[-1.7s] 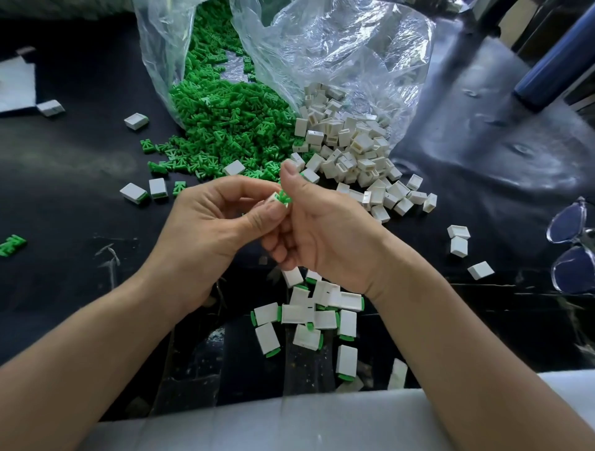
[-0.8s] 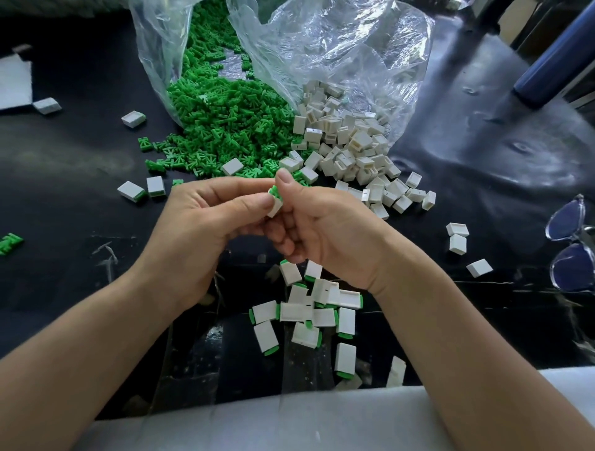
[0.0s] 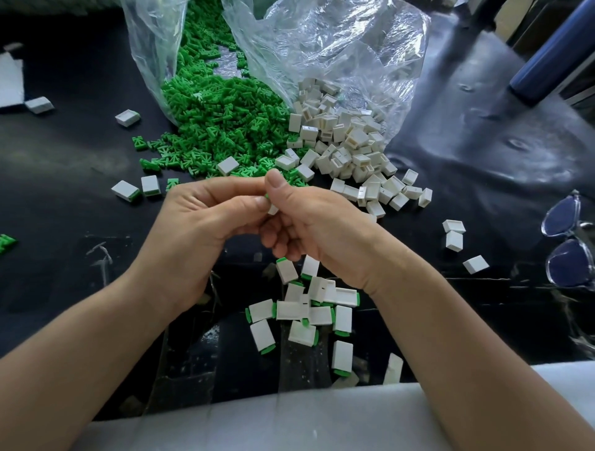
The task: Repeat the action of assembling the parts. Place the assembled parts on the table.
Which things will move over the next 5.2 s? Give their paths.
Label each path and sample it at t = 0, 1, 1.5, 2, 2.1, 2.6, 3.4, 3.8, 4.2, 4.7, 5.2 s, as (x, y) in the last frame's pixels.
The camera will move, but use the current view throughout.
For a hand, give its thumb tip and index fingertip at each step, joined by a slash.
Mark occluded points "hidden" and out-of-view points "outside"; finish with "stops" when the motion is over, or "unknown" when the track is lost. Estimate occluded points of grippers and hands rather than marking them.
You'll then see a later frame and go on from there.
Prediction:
white plastic housing with green insert: (271, 206) hidden hidden (274, 211) (291, 239) (297, 282) stops
white plastic housing: (337, 186) (337, 186) (337, 186) (338, 187) (338, 188) (338, 188) (267, 207) (264, 205) (260, 212) (264, 209) (267, 212)
green plastic clip: hidden hidden hidden hidden hidden hidden hidden hidden hidden (285, 193) (273, 202)
left hand: (281, 205)/(296, 194) (265, 203)/(290, 193) (266, 203)/(294, 196) (290, 218)/(295, 199) (305, 240)/(311, 216) (306, 234)/(317, 233) (274, 217)/(271, 204) (275, 217)/(280, 192) (274, 215)/(269, 192) (269, 215)/(264, 204) (277, 219)/(268, 208)
right hand: (259, 172)/(254, 233) (252, 178)/(232, 199) (255, 173)/(228, 207) (287, 163)/(298, 201) (316, 160)/(316, 172) (333, 183)/(334, 168) (288, 182)/(285, 174) (288, 199)/(280, 189) (293, 203)/(291, 193) (284, 187)/(283, 182) (268, 195)/(264, 193)

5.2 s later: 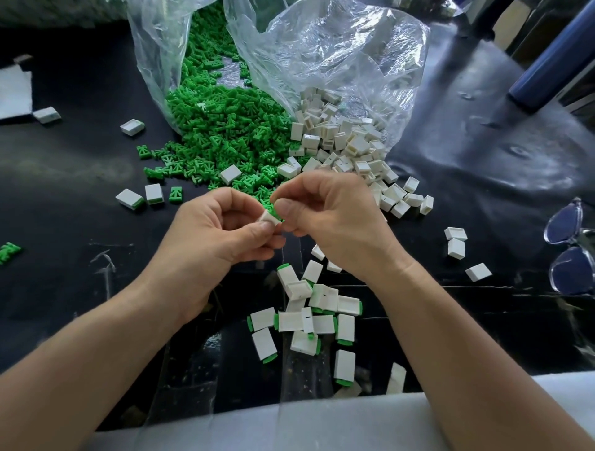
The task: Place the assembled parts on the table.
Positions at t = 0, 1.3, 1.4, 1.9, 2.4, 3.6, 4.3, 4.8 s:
white plastic housing: (269, 220) (269, 233) (269, 238) (262, 201) (257, 202) (268, 218) hidden hidden
green plastic clip: (275, 210) (276, 231) (275, 227) (271, 200) (267, 197) hidden hidden hidden
left hand: (278, 227)/(270, 216) (285, 244)/(285, 240) (281, 248)/(285, 244) (278, 212)/(290, 204) (279, 213)/(295, 195) (269, 209)/(294, 207) (269, 213)/(296, 201) (264, 214)/(286, 190)
right hand: (270, 203)/(266, 202) (272, 222)/(288, 239) (270, 228)/(287, 244) (277, 170)/(243, 240) (264, 166)/(237, 238) (258, 174)/(259, 247) (253, 186)/(246, 233) (257, 186)/(239, 210)

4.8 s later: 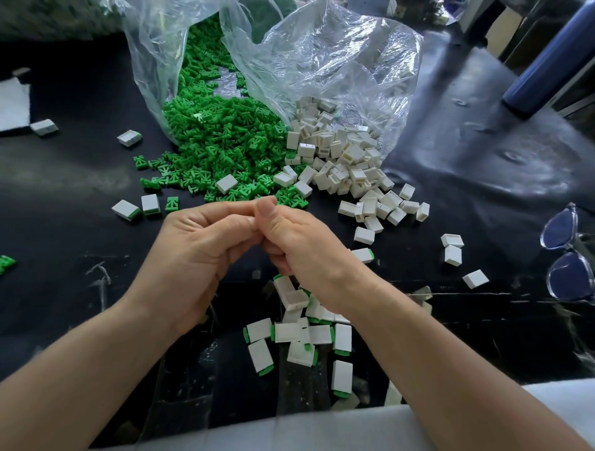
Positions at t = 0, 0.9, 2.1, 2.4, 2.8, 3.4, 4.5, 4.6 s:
white plastic housing: hidden (284, 247) (296, 311) stops
white plastic housing: (303, 189) (303, 189) (302, 192) (260, 224) (263, 230) (261, 229) (258, 224) (261, 228)
green plastic clip: hidden hidden hidden hidden hidden (304, 199) (269, 225) (271, 227)
left hand: (259, 225)/(281, 201) (292, 248)/(301, 230) (272, 226)/(280, 204) (261, 220)/(265, 208) (272, 236)/(266, 220) (275, 243)/(278, 226) (272, 228)/(277, 225) (273, 234)/(282, 228)
right hand: (252, 197)/(235, 220) (309, 162)/(311, 202) (293, 191)/(294, 174) (262, 222)/(263, 202) (297, 203)/(296, 181) (292, 201)/(293, 199) (265, 216)/(272, 228) (268, 219)/(275, 231)

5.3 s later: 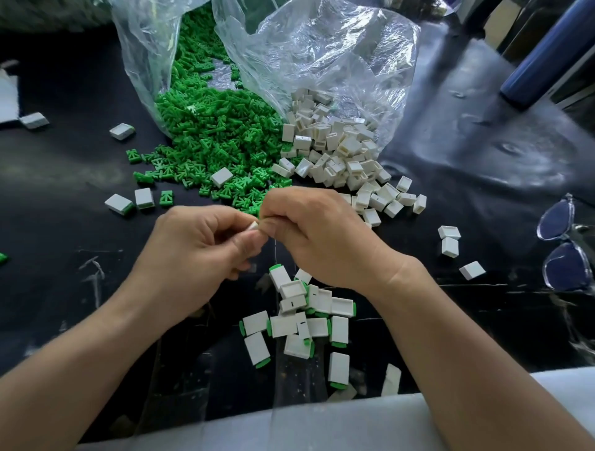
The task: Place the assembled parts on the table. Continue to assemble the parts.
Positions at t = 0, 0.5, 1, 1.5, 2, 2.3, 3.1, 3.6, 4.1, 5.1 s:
white plastic housing: (253, 226) (248, 206) (251, 209) (254, 211) (257, 214) (256, 216) hidden hidden hidden (285, 255)
green plastic clip: (262, 209) (258, 200) (257, 204) (255, 201) (254, 199) (254, 204) hidden hidden hidden (294, 243)
left hand: (271, 231)/(275, 234) (265, 217)/(274, 196) (267, 217)/(284, 201) (270, 216)/(287, 210) (257, 207)/(278, 195) (253, 212)/(277, 204) (260, 217)/(281, 201) (248, 215)/(268, 192) (256, 216)/(272, 200) (294, 249)/(304, 225)
right hand: (257, 220)/(266, 232) (255, 172)/(232, 241) (247, 177)/(224, 245) (241, 187)/(250, 240) (249, 182)/(247, 235) (247, 187)/(246, 238) (242, 193)/(242, 228) (239, 191)/(226, 209) (244, 195)/(227, 207) (323, 180)/(322, 171)

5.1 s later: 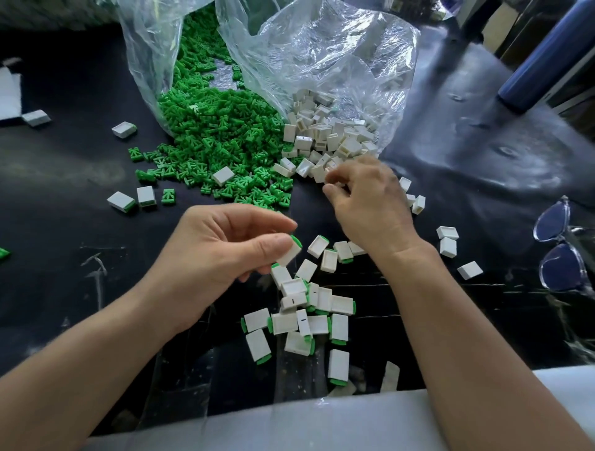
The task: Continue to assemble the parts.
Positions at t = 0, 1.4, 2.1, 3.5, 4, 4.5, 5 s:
white plastic housing: (288, 252) (286, 241) (279, 261) stops
green plastic clip: (297, 241) hidden (289, 267) stops
white plastic housing: hidden (248, 207) (259, 221) (261, 217) (257, 227) (263, 207) hidden
green plastic clip: hidden hidden (279, 220) (269, 212) (264, 223) (273, 202) (265, 207)
left hand: (296, 246)/(306, 223) (251, 205)/(251, 194) (266, 225)/(261, 213) (270, 222)/(270, 222) (268, 232)/(266, 234) (271, 216)/(271, 203) (274, 220)/(286, 210)
right hand: (324, 181)/(323, 171) (280, 228)/(272, 225) (271, 220)/(270, 206) (266, 205)/(265, 211) (262, 216)/(270, 230) (292, 160)/(274, 219) (254, 179)/(240, 245)

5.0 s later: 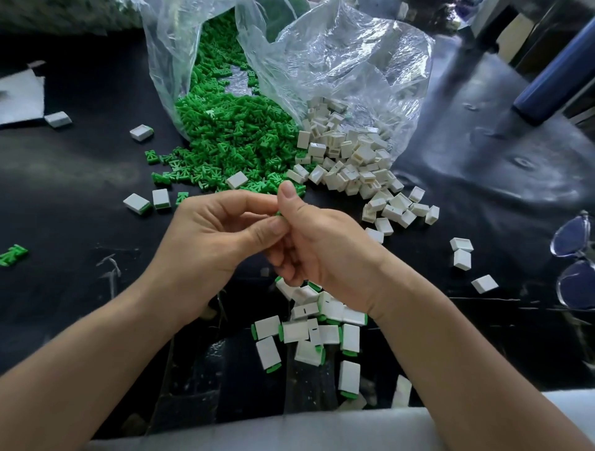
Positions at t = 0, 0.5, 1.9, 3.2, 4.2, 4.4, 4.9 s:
white plastic housing: hidden hidden (275, 232) (282, 230) (308, 252) stops
green plastic clip: (280, 214) (275, 206) hidden (285, 216) (322, 253) hidden hidden
white plastic housing: (375, 236) (375, 236) (375, 236) (375, 236) (341, 221) (287, 224) (278, 229)
left hand: (289, 227)/(300, 218) (286, 221)/(301, 218) (272, 227)/(294, 225) (280, 224)/(298, 217) (297, 246)/(301, 232) (296, 244)/(295, 217) (288, 233)/(292, 226)
right hand: (270, 186)/(253, 252) (266, 185)/(254, 250) (265, 201)/(248, 244) (281, 177)/(279, 258) (328, 215)/(336, 211) (282, 216)/(283, 213) (289, 213)/(294, 186)

